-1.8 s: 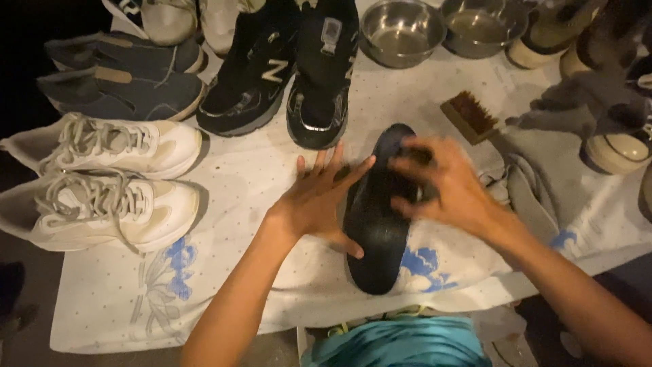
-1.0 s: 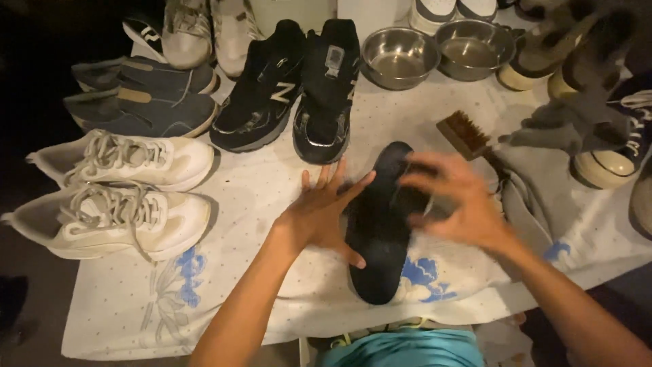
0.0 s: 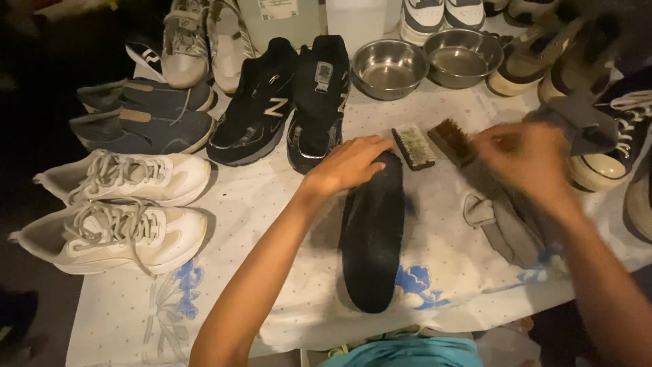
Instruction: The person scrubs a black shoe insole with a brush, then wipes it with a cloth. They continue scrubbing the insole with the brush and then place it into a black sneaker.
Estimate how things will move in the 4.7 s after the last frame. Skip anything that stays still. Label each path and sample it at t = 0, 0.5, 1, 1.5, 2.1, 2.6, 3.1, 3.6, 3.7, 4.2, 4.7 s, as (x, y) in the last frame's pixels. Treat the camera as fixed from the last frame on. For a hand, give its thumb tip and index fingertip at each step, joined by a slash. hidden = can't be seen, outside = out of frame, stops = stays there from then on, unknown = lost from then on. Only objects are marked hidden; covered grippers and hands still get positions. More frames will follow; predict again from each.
black shoe insole: (374, 232) (403, 189) (394, 202) (386, 220) (393, 217) (391, 213) (388, 222) (387, 224) (379, 228) (380, 219) (381, 220)
dark grey wiping cloth: (576, 122) (546, 121) (501, 169) (434, 243) (453, 260) (431, 272) (424, 254) (451, 203) (448, 216) (464, 212) (454, 180)
left hand: (383, 166)/(393, 148) (322, 165)/(325, 168) (347, 245)/(341, 220) (359, 275)/(344, 250) (364, 278)/(350, 241) (364, 273)/(350, 251) (357, 271)/(351, 251) (356, 269)/(348, 239) (347, 269)/(346, 237) (384, 281)/(382, 247) (382, 279)/(383, 246)
right hand: (477, 141)/(474, 143) (543, 123)/(562, 112) unknown

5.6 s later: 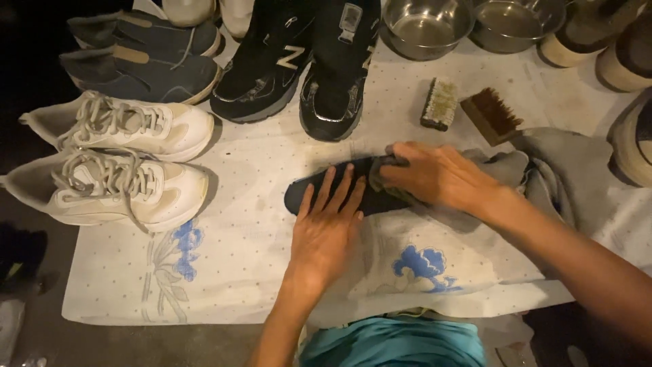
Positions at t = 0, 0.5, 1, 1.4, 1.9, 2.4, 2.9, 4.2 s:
black shoe insole: (365, 187) (372, 187) (371, 187) (377, 190) (381, 181) (373, 187) (374, 177) (374, 219)
dark grey wiping cloth: (474, 189) (479, 182) (480, 171) (463, 209) (474, 235) (468, 210) (455, 208) (651, 167)
left hand: (360, 212)/(364, 179) (359, 213)/(363, 180) (361, 213)/(365, 180) (360, 207)/(360, 194) (352, 211)/(357, 194) (331, 235)/(341, 187) (335, 244)/(340, 188) (336, 152)/(330, 104)
right hand: (393, 179)/(393, 159) (397, 142)/(398, 131) (388, 135)/(384, 129) (395, 167)/(397, 166) (410, 202)/(408, 198) (388, 232)/(374, 232) (368, 224)/(352, 223) (601, 121)/(618, 115)

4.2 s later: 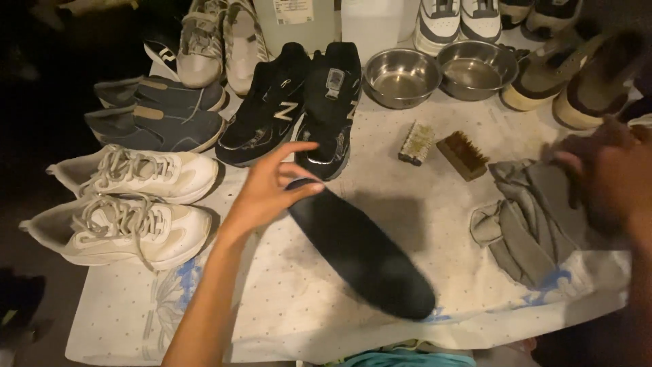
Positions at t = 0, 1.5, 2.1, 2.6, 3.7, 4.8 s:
black shoe insole: (362, 250) (390, 270) (386, 263) stops
white-bristled scrub brush: (416, 144) (387, 218) (366, 200) (370, 181) (362, 209) (371, 189)
dark grey wiping cloth: (601, 194) (584, 189) stops
left hand: (324, 190)/(319, 149) (378, 332)/(404, 284) (380, 335)/(405, 285) (376, 332)/(406, 285) (383, 342)/(407, 284) (398, 312)/(396, 256)
right hand: (559, 154)/(573, 149) (383, 251)/(368, 196) (367, 235)/(346, 191) (364, 216)/(347, 173) (358, 232)/(340, 192) (370, 212)/(355, 171)

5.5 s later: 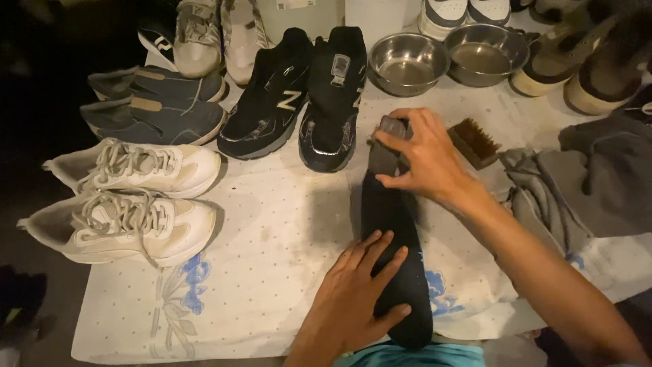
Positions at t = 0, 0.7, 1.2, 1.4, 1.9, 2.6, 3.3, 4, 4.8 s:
white-bristled scrub brush: (387, 149) (399, 140) (403, 185) (404, 186) (418, 206) (403, 167) (395, 175) (384, 175) (381, 195)
left hand: (411, 306)/(406, 248) (411, 307)/(406, 248) (427, 307)/(405, 254) (434, 314)/(415, 253) (439, 311)/(417, 245) stops
right hand: (377, 182)/(372, 143) (387, 172)/(386, 129) (402, 223)/(374, 187) (406, 220)/(379, 176) (416, 235)/(389, 193) (395, 197)/(385, 152) (385, 202)/(372, 166) (370, 200)/(375, 155) (371, 220)/(358, 174)

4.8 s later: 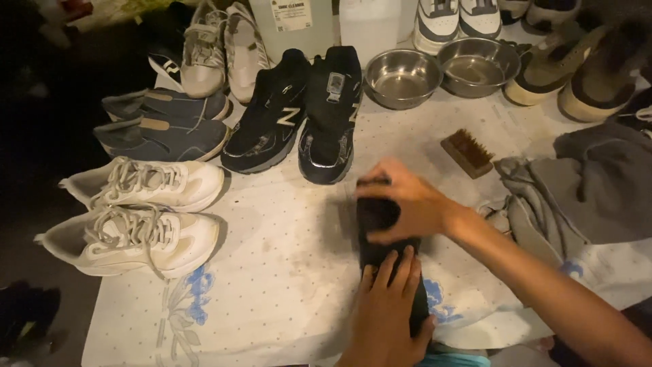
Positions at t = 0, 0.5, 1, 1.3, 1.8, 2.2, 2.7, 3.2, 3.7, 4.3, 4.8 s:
black shoe insole: (391, 260) (390, 260) (389, 257) (390, 258) (390, 260) (390, 259) (390, 259) (389, 254) (396, 266) (372, 257) (349, 235)
white-bristled scrub brush: (377, 207) (367, 188) (379, 171) (387, 165) (377, 162) (377, 159) (394, 203) (401, 200) (421, 159) (416, 164) (416, 164)
left hand: (434, 320)/(417, 259) (435, 319)/(417, 260) (432, 321)/(416, 258) (435, 320)/(419, 258) (437, 321)/(418, 259) (435, 320)/(417, 258) (436, 317)/(416, 260) (460, 315)/(417, 259) (399, 261)/(390, 238) (353, 233)/(342, 181) (345, 208)/(354, 181)
right hand: (368, 231)/(354, 187) (362, 221)/(350, 181) (379, 208)/(361, 172) (385, 200)/(373, 162) (370, 192)/(365, 155) (376, 189)/(369, 147) (404, 239)/(373, 198) (411, 234)/(380, 190) (423, 187)/(414, 144) (444, 205)/(447, 171) (617, 168)/(632, 163)

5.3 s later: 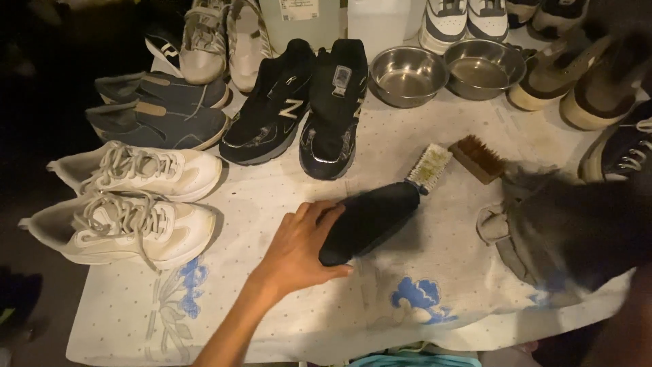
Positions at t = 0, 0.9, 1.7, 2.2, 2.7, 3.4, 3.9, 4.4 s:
black shoe insole: (367, 224) (372, 234) stops
dark grey wiping cloth: (559, 195) (458, 219) (452, 220) (471, 210) (471, 201) (471, 209) stops
left hand: (354, 274)/(341, 207) (360, 267)/(343, 222) stops

